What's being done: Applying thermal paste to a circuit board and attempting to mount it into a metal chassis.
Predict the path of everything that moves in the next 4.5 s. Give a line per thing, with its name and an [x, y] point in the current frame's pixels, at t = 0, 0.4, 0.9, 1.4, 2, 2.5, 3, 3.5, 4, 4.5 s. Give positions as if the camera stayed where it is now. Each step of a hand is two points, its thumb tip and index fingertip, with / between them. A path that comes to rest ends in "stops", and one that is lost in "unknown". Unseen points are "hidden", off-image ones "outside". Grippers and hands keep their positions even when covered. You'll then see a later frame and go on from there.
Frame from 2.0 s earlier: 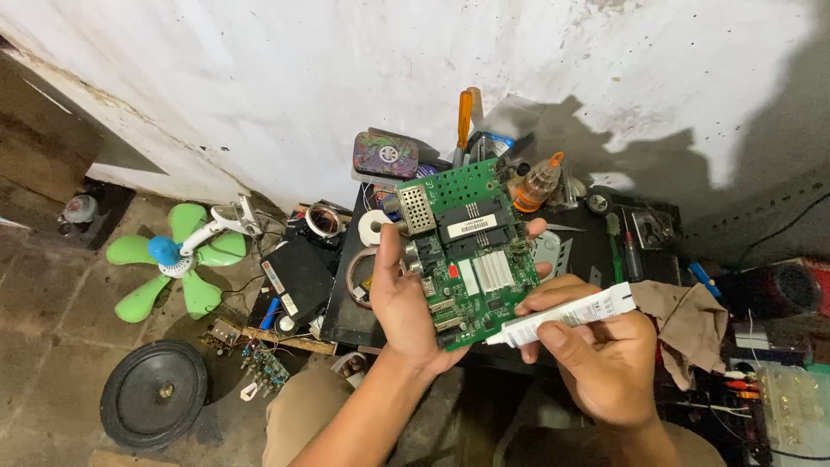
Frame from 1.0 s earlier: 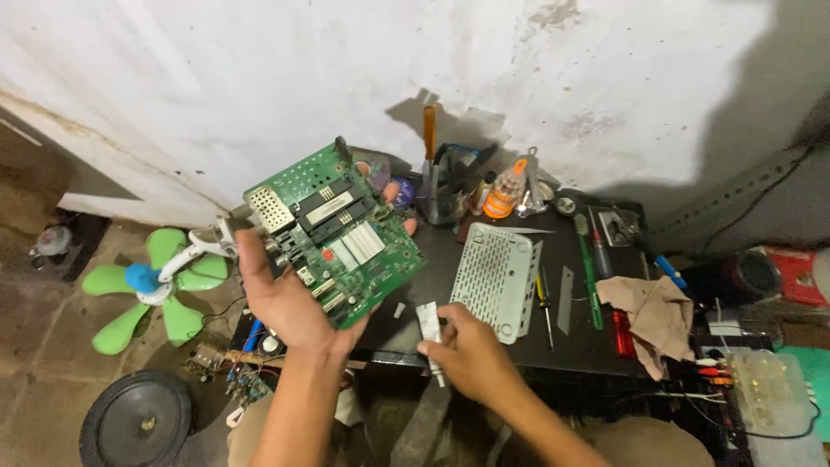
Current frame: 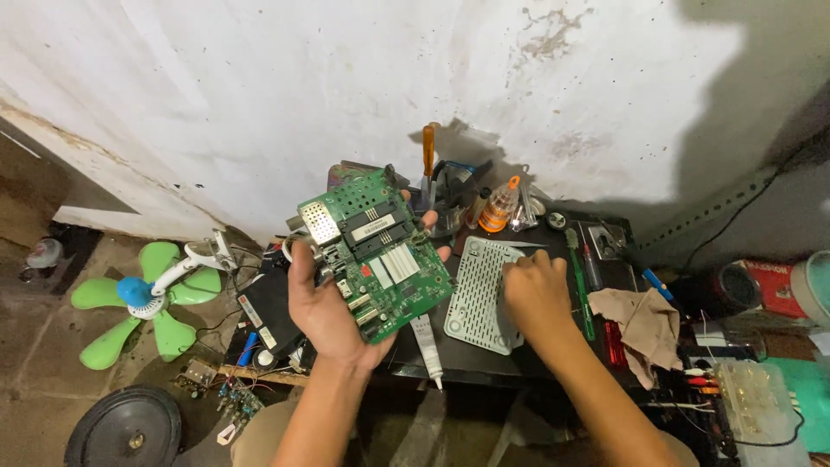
green circuit board: [376, 254] [374, 254] [428, 278] [421, 280] [437, 277] [436, 277] [438, 280] [438, 280] [435, 278] [432, 277]
tiny silver-white component: hidden hidden hidden [525, 256] [478, 309] [468, 307] [473, 307] [472, 307] [472, 313] [470, 321]
left hand: [302, 243]/[367, 189] [299, 239]/[375, 188] [371, 314]/[352, 265] [349, 257]/[437, 222] [361, 245]/[450, 216] [364, 242]/[455, 221] [392, 298]/[361, 255] [396, 286]/[365, 246] [361, 246]/[455, 223] [358, 247]/[448, 223]
right hand: [524, 291]/[518, 294] [526, 298]/[518, 302] [501, 279]/[497, 267] [532, 265]/[528, 254] [480, 320]/[480, 306] [471, 316]/[469, 303] [475, 312]/[473, 303] [472, 314]/[471, 300] [475, 324]/[470, 310] [473, 327]/[465, 312]

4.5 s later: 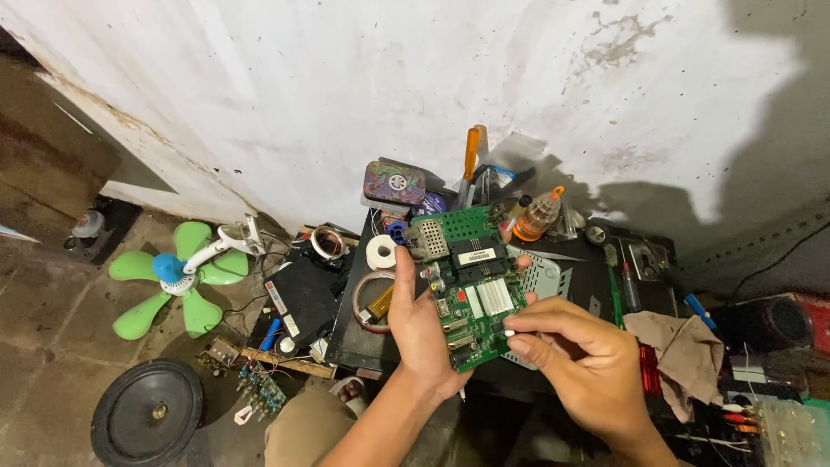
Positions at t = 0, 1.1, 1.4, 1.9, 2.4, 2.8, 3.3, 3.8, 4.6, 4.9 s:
tiny silver-white component: [510, 333] [492, 351] [489, 352] [483, 353] [481, 355] hidden hidden hidden hidden hidden
right hand: [513, 341]/[505, 324] [495, 355]/[489, 347] [492, 356]/[487, 348] [487, 357]/[480, 347] [486, 361]/[479, 348] [486, 361]/[478, 348] [487, 361]/[477, 349] [486, 360]/[477, 350] [485, 364]/[473, 343] [482, 366]/[473, 340]

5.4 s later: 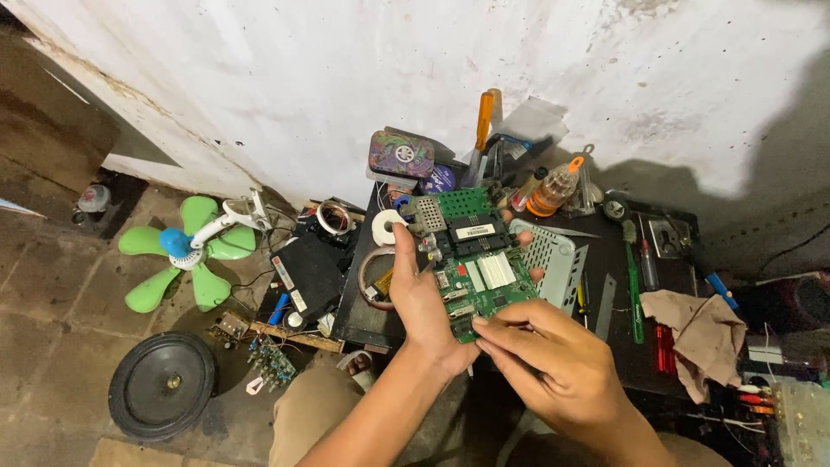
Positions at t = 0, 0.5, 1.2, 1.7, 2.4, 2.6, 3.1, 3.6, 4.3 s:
left hand: [396, 223]/[499, 207] [395, 220]/[497, 206] [392, 222]/[489, 209] [391, 221]/[489, 206] [393, 218]/[501, 200] [394, 219]/[503, 201] [396, 218]/[502, 209] [389, 218]/[483, 186] [425, 278]/[381, 241]
right hand: [487, 343]/[476, 321] [486, 338]/[474, 320] [484, 336]/[472, 317] [483, 336]/[470, 317] [486, 339]/[473, 317] [485, 336]/[474, 317] [484, 341]/[478, 311] [518, 312]/[514, 370] [518, 301]/[510, 339]

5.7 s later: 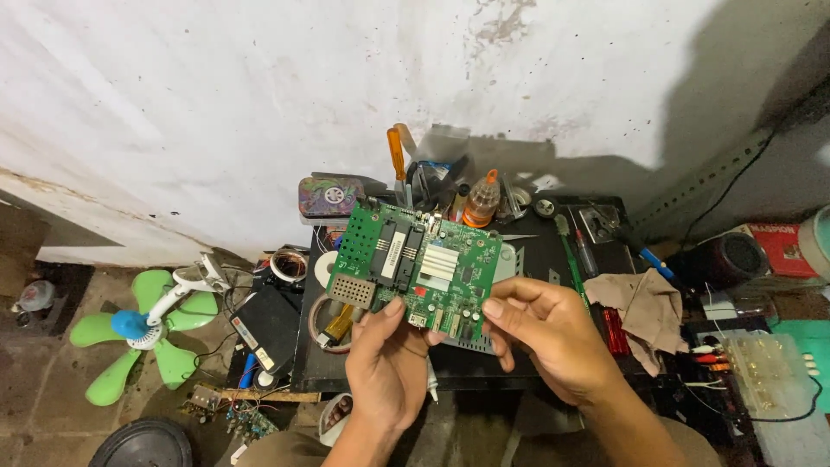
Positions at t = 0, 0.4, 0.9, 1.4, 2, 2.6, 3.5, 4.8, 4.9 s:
green circuit board: [418, 269] [414, 269] [413, 267] [429, 283] [428, 287] stops
left hand: [395, 311]/[391, 339] [394, 303]/[376, 346] [391, 286]/[390, 319] [391, 283]/[402, 265] [395, 281]/[414, 278] [396, 279]/[402, 299] [394, 275]/[407, 272] [391, 281]/[409, 266] [392, 278]/[408, 277]
right hand: [483, 310]/[480, 312] [481, 310]/[478, 314] [477, 310]/[475, 315] [481, 331]/[473, 317] [466, 347]/[451, 334] [463, 346]/[452, 338] [459, 359]/[450, 335] [459, 346]/[449, 338] [461, 347]/[450, 336]

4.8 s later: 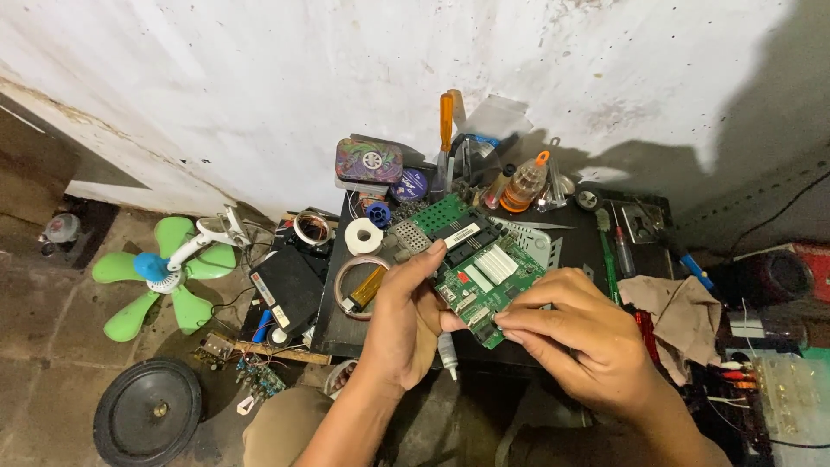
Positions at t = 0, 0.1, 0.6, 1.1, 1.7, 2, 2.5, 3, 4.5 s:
green circuit board: [471, 265] [470, 265] [471, 266] [472, 268] [472, 268] [471, 266] [469, 264] [467, 265] [494, 269]
right hand: [507, 331]/[497, 321] [508, 332]/[498, 319] [504, 347]/[498, 320] [500, 342]/[497, 320] [501, 338]/[496, 319] [500, 337]/[495, 318] [494, 332]/[492, 316] [496, 330]/[492, 312] [521, 319]/[510, 304]

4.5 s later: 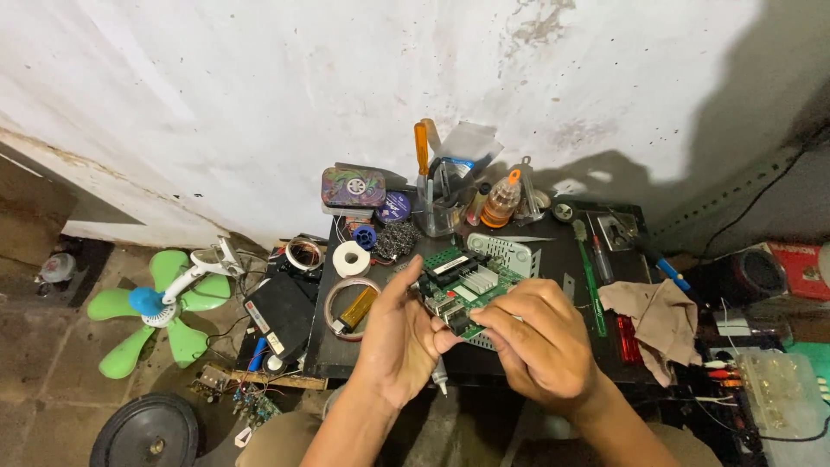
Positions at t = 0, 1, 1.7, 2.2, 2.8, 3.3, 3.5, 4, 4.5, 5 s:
green circuit board: [467, 282] [479, 276] [491, 271] [538, 250] [472, 299] [476, 299] [475, 296] [473, 293] stops
left hand: [420, 261]/[420, 257] [418, 260]/[455, 274] [421, 263]/[444, 271] [391, 278]/[396, 256] [407, 286]/[398, 262] [418, 297]/[404, 253] [419, 299]/[405, 252] [432, 301]/[395, 243] [433, 299]/[397, 243] [428, 297]/[390, 247]
right hand: [488, 325]/[479, 312] [512, 306]/[504, 291] [527, 294]/[525, 279] [596, 256]/[593, 253] [506, 326]/[499, 315] [516, 339]/[502, 331] [514, 340]/[501, 331] [500, 346]/[496, 333] [501, 344]/[493, 329] [506, 345]/[489, 328]

